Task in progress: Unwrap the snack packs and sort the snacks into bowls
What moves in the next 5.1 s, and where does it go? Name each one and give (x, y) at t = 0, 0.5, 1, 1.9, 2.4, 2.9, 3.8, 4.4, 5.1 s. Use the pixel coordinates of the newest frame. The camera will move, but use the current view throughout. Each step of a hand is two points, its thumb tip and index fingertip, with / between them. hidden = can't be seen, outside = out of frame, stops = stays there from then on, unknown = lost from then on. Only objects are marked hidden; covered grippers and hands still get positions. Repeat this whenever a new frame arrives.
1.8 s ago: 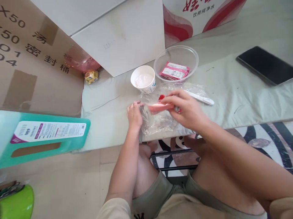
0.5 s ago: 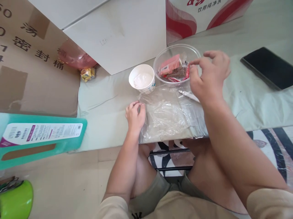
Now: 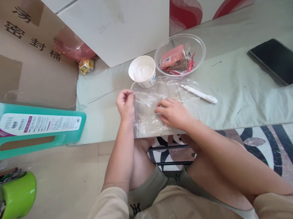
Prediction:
clear plastic wrap sheet: (158, 111) (140, 108) (146, 108) (154, 106) (157, 107) (160, 103) (166, 113) (157, 118) (154, 118)
left hand: (133, 93)/(130, 93) (106, 95)/(104, 97) (110, 98)/(106, 99) (126, 97)/(122, 97) (127, 96)/(125, 98) (128, 106)/(123, 108) (137, 117)/(133, 116) (138, 111)/(131, 96) (131, 102)/(127, 106)
right hand: (161, 112)/(156, 112) (170, 115)/(168, 116) (177, 106)/(175, 111) (176, 98)/(179, 87) (182, 93)/(184, 91) (198, 92)/(198, 92) (205, 98)/(193, 88) (172, 111)/(171, 112) (171, 118)/(168, 124)

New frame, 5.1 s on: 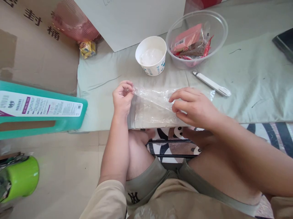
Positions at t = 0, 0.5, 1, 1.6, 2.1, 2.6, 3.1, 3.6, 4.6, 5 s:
clear plastic wrap sheet: (160, 106) (162, 107) (166, 104) (175, 103) (176, 103) (176, 104) (164, 114) (174, 92) (173, 101) (170, 105)
black smartphone: (285, 44) (285, 44) (285, 44) (285, 44) outside outside outside stops
left hand: (137, 88)/(131, 93) (125, 94)/(124, 100) (156, 107)/(158, 113) (155, 106)/(153, 111) (155, 106)/(153, 111) (155, 107)/(153, 112) (149, 109)/(150, 111) (160, 93)/(149, 81) (163, 91)/(153, 95) (160, 92)/(155, 83)
right hand: (179, 108)/(175, 113) (169, 118)/(174, 120) (170, 118)/(165, 121) (259, 51)/(274, 31) (275, 45)/outside (261, 55)/outside (165, 102)/(165, 103) (178, 102)/(187, 99) (178, 93)/(175, 90) (181, 92)/(185, 95)

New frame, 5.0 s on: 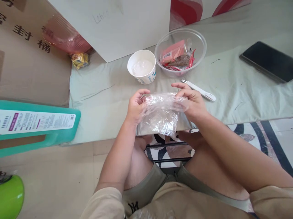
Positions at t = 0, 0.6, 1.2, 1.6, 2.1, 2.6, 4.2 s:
clear plastic wrap sheet: (163, 113) (162, 112) (164, 99) (163, 103) (162, 98) (168, 101) (142, 70)
left hand: (153, 101)/(148, 93) (151, 101)/(148, 95) (156, 102)/(154, 100) (149, 100)/(148, 97) (151, 102)/(146, 93) (162, 101)/(159, 95) (142, 68)/(145, 60)
right hand: (172, 100)/(176, 103) (169, 101)/(172, 95) (169, 101)/(170, 95) (173, 96)/(174, 94) (172, 103)/(175, 87) (165, 105)/(167, 105) (159, 88)/(159, 87)

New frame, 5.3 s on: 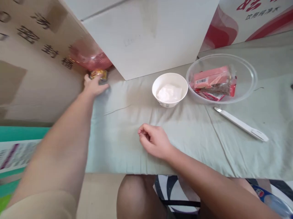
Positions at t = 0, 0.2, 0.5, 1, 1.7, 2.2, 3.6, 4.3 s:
clear plastic wrap sheet: (99, 75) (99, 75) (108, 93) (190, 144) (216, 126) (204, 138) (180, 119) (203, 142)
yellow snack packet with black stripe: hidden hidden hidden (194, 143) (218, 128) (204, 140) (180, 126) (203, 144)
white utility knife: (241, 124) (241, 124) (241, 124) (241, 124) (241, 124) (241, 124) (216, 140) (261, 127)
left hand: (110, 88)/(102, 76) (109, 82)/(103, 77) (116, 102)/(114, 95) (189, 157)/(185, 150) (213, 132)/(189, 108) (209, 151)/(189, 118) (182, 131)/(159, 109) (202, 148)/(196, 131)
right hand: (142, 136)/(140, 136) (142, 138)/(141, 138) (143, 134)/(142, 134) (192, 146)/(183, 134) (224, 130)/(224, 111) (207, 135)/(206, 125) (213, 143)/(214, 153) (227, 125)/(217, 114)

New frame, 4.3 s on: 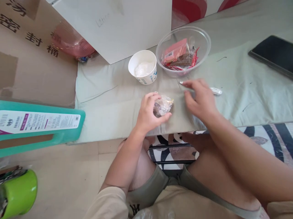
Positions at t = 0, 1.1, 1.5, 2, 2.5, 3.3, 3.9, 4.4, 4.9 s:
clear plastic wrap sheet: (163, 105) (159, 107) (163, 104) (163, 96) (160, 102) (162, 120) (156, 119) (157, 97) (160, 114)
yellow snack packet with black stripe: (163, 106) (163, 108) (164, 106) (166, 97) (168, 99) (167, 107) (161, 110) (158, 102) (163, 111)
left hand: (167, 112)/(160, 99) (151, 92)/(147, 101) (143, 89)/(141, 99) (136, 94)/(138, 98) (140, 121)/(143, 127) (146, 108)/(148, 105) (123, 85)/(123, 90) (175, 109)/(178, 113) (147, 92)/(157, 93)
right hand: (186, 93)/(181, 85) (174, 105)/(162, 103) (189, 95)/(185, 98) (188, 94)/(186, 80) (189, 107)/(185, 110) (180, 108)/(172, 89) (166, 113)/(156, 102) (163, 112)/(158, 104) (170, 112)/(158, 102)

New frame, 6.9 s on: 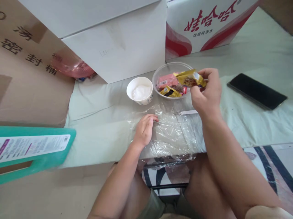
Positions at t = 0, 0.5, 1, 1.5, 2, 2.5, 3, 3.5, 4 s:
clear plastic wrap sheet: (168, 134) (168, 134) (154, 132) (150, 133) (154, 129) (154, 123) (154, 128) (157, 131) (163, 132)
yellow snack packet with black stripe: (190, 78) (172, 86) (178, 89) stops
left hand: (151, 117)/(159, 123) (153, 118)/(159, 124) (140, 120)/(144, 121) (123, 116)/(113, 109) (132, 121)/(126, 112) (127, 120)/(119, 119) (124, 123)/(123, 119) (129, 126)/(128, 120) (124, 122)/(124, 123)
right hand: (193, 85)/(194, 73) (181, 89)/(178, 90) (162, 127)/(156, 124) (170, 120)/(168, 114) (177, 117)/(175, 119) (178, 111)/(184, 113) (176, 115)/(176, 113) (180, 118)/(177, 118) (185, 118)/(190, 121)

